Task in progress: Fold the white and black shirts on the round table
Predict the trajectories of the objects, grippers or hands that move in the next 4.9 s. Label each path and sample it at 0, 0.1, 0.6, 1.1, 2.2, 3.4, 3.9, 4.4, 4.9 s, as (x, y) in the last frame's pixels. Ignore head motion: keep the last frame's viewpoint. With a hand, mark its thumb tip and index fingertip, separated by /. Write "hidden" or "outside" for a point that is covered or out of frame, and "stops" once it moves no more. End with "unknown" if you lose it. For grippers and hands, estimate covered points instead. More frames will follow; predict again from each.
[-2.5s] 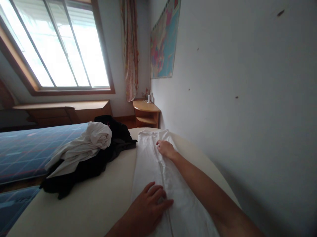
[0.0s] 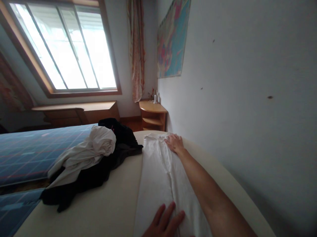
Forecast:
folded white shirt: (167, 176) (167, 176) (167, 176) (167, 176) (167, 176) (167, 176) (169, 199) (169, 202) (167, 178)
left hand: outside/(197, 236) outside outside outside outside unknown
right hand: (165, 139)/(168, 137) (163, 139)/(165, 138) (159, 143)/(159, 139) (153, 166)/(160, 154) outside/(173, 215) unknown

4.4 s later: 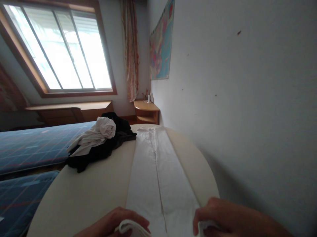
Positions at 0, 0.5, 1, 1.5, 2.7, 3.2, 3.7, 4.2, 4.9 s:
folded white shirt: (158, 178) (158, 162) (157, 166) (157, 165) (153, 184) (154, 189) (154, 191) (153, 190) (155, 185)
left hand: (128, 234)/(141, 224) (137, 142)/(138, 142) (143, 145)/(142, 147) (139, 139)/(140, 140) unknown
right hand: (208, 229)/(197, 233) (173, 141)/(167, 139) (160, 152)/(164, 146) (161, 145)/(156, 138) outside (156, 180)/(155, 174) (158, 182)/(155, 177) (156, 178)/(154, 171) (162, 154)/(163, 154)

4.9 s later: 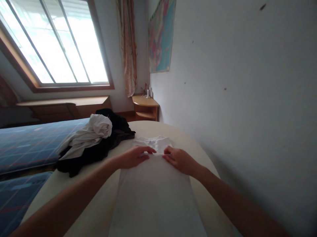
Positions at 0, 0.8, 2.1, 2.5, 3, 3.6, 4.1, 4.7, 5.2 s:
folded white shirt: (156, 188) (155, 169) (154, 169) (154, 171) (155, 175) (155, 188) (156, 186) stops
left hand: (149, 157)/(155, 154) (146, 135)/(151, 134) (137, 140)/(137, 133) (131, 162)/(127, 153) (125, 204)/(124, 183) (121, 187)/(125, 177) (132, 154)/(130, 149) (135, 151)/(135, 150) (132, 150)/(133, 148)
right hand: (164, 157)/(165, 156) (160, 134)/(159, 134) (162, 140)/(161, 136) (173, 154)/(174, 146) (185, 203)/(180, 190) (191, 195)/(182, 177) (171, 153)/(172, 147) (167, 151)/(167, 149) (166, 149)/(166, 144)

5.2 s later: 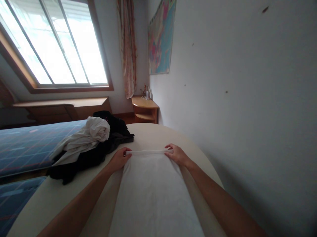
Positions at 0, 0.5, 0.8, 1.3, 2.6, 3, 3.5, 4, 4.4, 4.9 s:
folded white shirt: (154, 192) (153, 193) (154, 194) (154, 190) (153, 197) (151, 197) (149, 197) (154, 198) (157, 185) (179, 146)
left hand: (130, 154)/(132, 152) (143, 165)/(143, 156) (137, 159)/(137, 152) (139, 151)/(138, 149) (117, 222)/(130, 222) (134, 203)/(137, 204) (142, 191)/(142, 173) (135, 183)/(140, 172) (120, 172)/(125, 165) (130, 183)/(131, 171)
right hand: (166, 153)/(165, 148) (154, 163)/(154, 153) (162, 157)/(162, 150) (164, 150)/(166, 147) (188, 217)/(179, 215) (162, 209)/(167, 201) (148, 199)/(152, 172) outside/(138, 197) (139, 204)/(135, 186) (161, 144)/(164, 139)

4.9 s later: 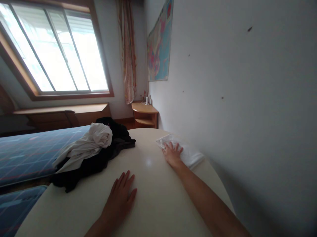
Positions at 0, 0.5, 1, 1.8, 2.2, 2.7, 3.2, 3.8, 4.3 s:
crumpled white shirt: (89, 144) (89, 144) (89, 144) (90, 144) (130, 179) (158, 168) (135, 172) (149, 173) (134, 170)
left hand: (133, 189)/(133, 177) (133, 189)/(134, 177) (133, 188)/(134, 176) (113, 146)/(115, 143) (145, 161)/(151, 161) (155, 181)/(151, 162) (123, 156)/(124, 160) (141, 174)/(145, 160) (128, 161)/(129, 152)
right hand: (163, 149)/(165, 143) (165, 143)/(168, 138) (154, 164)/(156, 155) (155, 165)/(156, 156) (152, 178)/(150, 162) (167, 149)/(166, 148) (153, 170)/(153, 158) (160, 179)/(158, 152) (164, 169)/(163, 162)

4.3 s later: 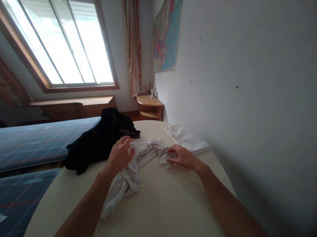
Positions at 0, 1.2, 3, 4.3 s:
crumpled white shirt: (139, 159) (147, 178) (159, 170) (156, 165)
left hand: (133, 150)/(134, 142) (136, 137)/(132, 136) (133, 157)/(129, 147) (123, 138)/(123, 139)
right hand: (168, 160)/(167, 153) (167, 163)/(159, 159) (169, 151)/(172, 137) (163, 170)/(164, 169)

